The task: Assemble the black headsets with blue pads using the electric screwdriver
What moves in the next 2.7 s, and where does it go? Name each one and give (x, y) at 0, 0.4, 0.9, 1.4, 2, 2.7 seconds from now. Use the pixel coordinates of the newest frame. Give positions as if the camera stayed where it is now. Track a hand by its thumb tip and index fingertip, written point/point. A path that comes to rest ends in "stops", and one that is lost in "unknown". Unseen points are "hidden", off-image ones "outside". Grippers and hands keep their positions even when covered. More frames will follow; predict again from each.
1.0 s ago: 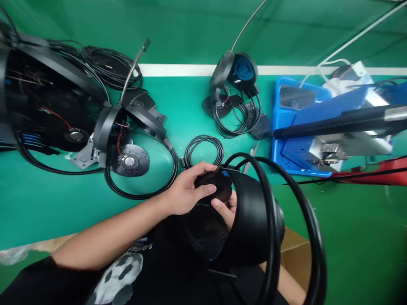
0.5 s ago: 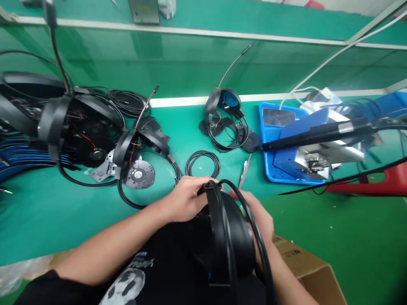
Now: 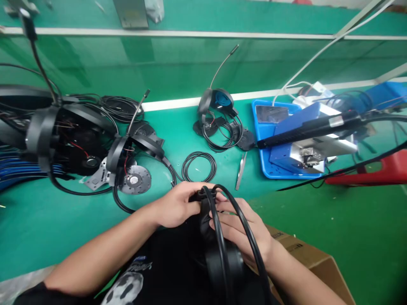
black headset with blue pads: (223, 241) (223, 231) (228, 226) (220, 216) (219, 217) (224, 225)
left hand: (216, 211)/(226, 201) (218, 195)/(221, 196) (219, 195)/(219, 198) (218, 193)/(217, 199) (217, 192)/(216, 198) (216, 194)/(220, 195)
right hand: (223, 234)/(209, 226) (227, 199)/(218, 189) (217, 181)/(215, 181) (210, 172)/(211, 175) (201, 171)/(207, 175) (207, 190)/(207, 185)

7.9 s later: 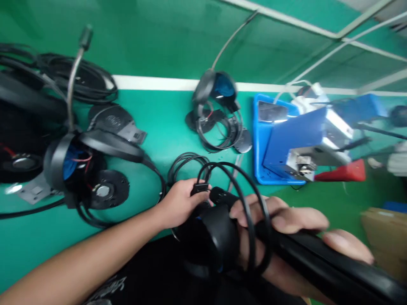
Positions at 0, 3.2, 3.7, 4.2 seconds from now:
black headset with blue pads: (219, 225) (218, 230) (217, 234) (215, 218)
black electric screwdriver: (312, 254) hidden outside outside
left hand: (212, 193)/(211, 197) (208, 197)/(208, 202) (211, 211)/(215, 197) (219, 202)/(209, 190)

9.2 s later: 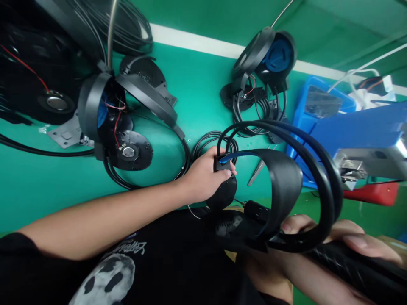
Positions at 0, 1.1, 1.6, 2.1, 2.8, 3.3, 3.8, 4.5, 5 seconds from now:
black headset with blue pads: (267, 191) (265, 190) (243, 180) (240, 171) (234, 157) (244, 152) (246, 149) (245, 147) (233, 158)
black electric screwdriver: hidden (328, 252) outside outside outside outside (399, 284) (387, 280) outside
left hand: (229, 174)/(231, 163) (228, 174)/(230, 164) (255, 175)/(233, 154) unknown

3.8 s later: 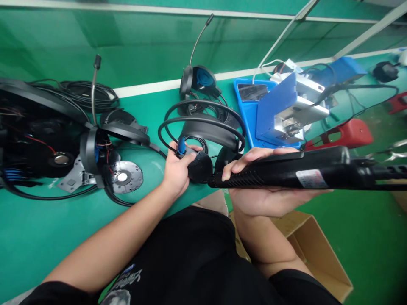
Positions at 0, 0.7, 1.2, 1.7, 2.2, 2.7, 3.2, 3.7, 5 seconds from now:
black headset with blue pads: (203, 140) (203, 139) (198, 150) (194, 148) (199, 150) (199, 138) (198, 136) (198, 137) (268, 202)
black electric screwdriver: (296, 172) (284, 171) outside (396, 114) outside (281, 138) (265, 142) (262, 144) (303, 80)
left hand: (197, 155)/(184, 147) (196, 154)/(184, 147) (202, 150)/(191, 142) (206, 149)/(191, 136) (199, 149)/(188, 143) (192, 150)/(183, 148) (192, 152)/(183, 151) (193, 151)/(184, 150) (229, 179)/(259, 162)
right hand: (352, 181)/(278, 153) (337, 183)/(271, 160) outside/(406, 157) outside/(400, 101) outside/(396, 129) (336, 150)/(289, 117) (317, 152)/(273, 123) (310, 154)/(269, 125) (351, 211)/(282, 196)

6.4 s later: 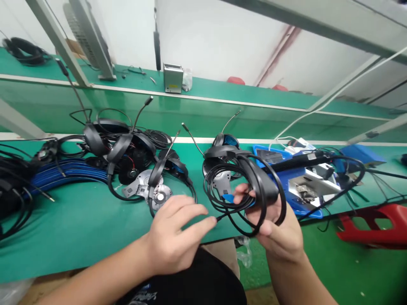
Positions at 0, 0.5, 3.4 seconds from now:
black headset with blue pads: (245, 182) (201, 101) (189, 111)
coiled black cable: (226, 188) (197, 110) (190, 118)
left hand: (195, 225)/(213, 225) (131, 228)/(143, 225) unknown
right hand: (262, 227)/(251, 197) (191, 115)/(199, 109) (222, 259)/(223, 258)

